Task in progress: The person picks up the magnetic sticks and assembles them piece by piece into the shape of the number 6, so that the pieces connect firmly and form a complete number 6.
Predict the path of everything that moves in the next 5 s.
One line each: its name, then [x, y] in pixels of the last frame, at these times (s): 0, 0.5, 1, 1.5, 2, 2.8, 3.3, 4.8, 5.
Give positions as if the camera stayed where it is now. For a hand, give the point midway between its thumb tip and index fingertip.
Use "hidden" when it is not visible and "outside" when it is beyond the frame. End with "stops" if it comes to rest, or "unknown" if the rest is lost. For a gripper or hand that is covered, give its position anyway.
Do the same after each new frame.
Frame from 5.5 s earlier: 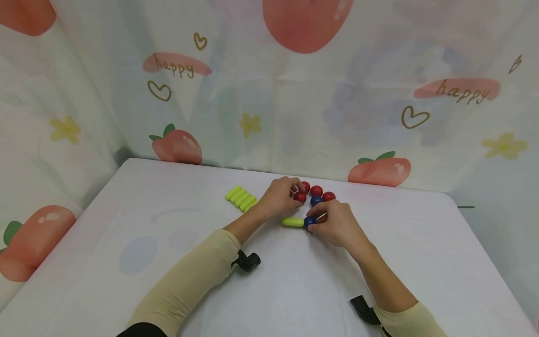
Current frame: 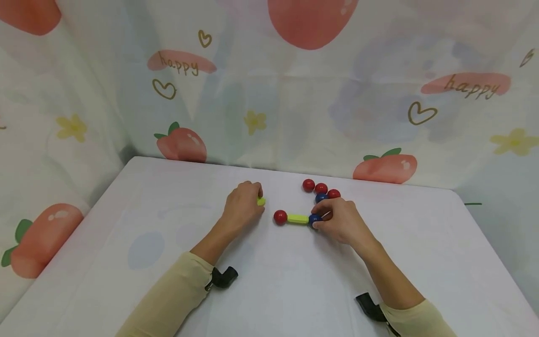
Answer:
yellow-green magnetic stick: [261, 201] [262, 202] [265, 205] [266, 207] [270, 208] [279, 230] stops
left hand: [270, 202] [269, 203] [274, 206] [275, 207] [281, 209] [290, 225] [291, 228] [286, 220] [286, 213]

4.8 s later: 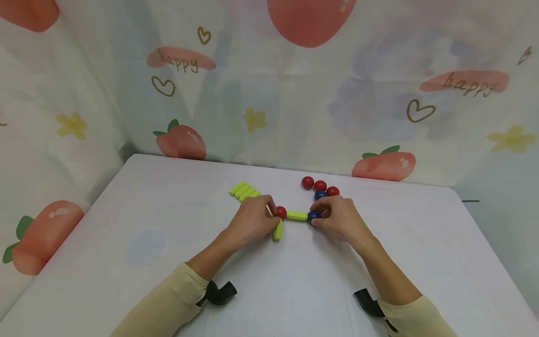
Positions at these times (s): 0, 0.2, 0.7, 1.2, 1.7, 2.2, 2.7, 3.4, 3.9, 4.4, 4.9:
blue magnetic ball: [320, 196] [320, 196] [320, 196] [320, 196] [320, 196] [320, 196] [319, 201] [321, 198] [310, 215] [292, 242] [282, 249]
right hand: [320, 215] [321, 216] [321, 215] [321, 216] [333, 203] [331, 197] [328, 200] [330, 198] [319, 215] [301, 242] [292, 250]

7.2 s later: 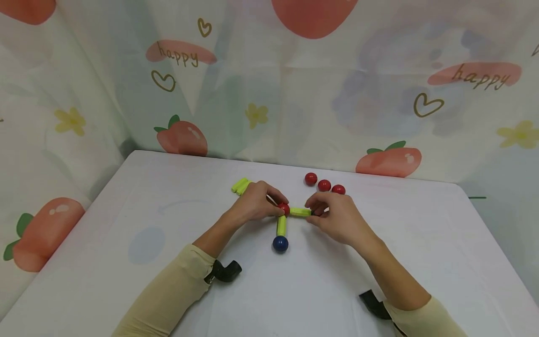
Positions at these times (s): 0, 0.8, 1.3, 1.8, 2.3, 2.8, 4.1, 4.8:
yellow-green magnetic stick: hidden hidden hidden hidden [258, 190] [261, 192] [265, 194] [273, 207]
left hand: [295, 209] [293, 208] [294, 207] [281, 192] [270, 190] [271, 194] [275, 196] [285, 203]

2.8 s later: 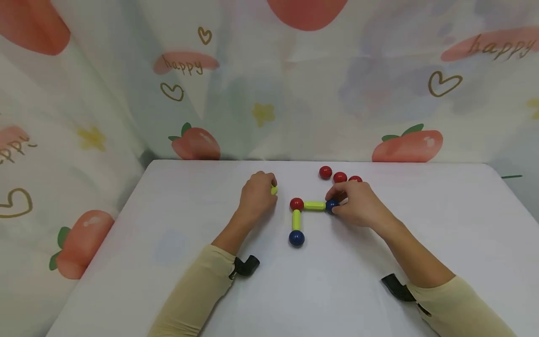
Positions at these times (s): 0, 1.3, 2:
yellow-green magnetic stick: [274, 190] [278, 192] [287, 204]
left hand: [284, 191] [288, 193] [298, 199]

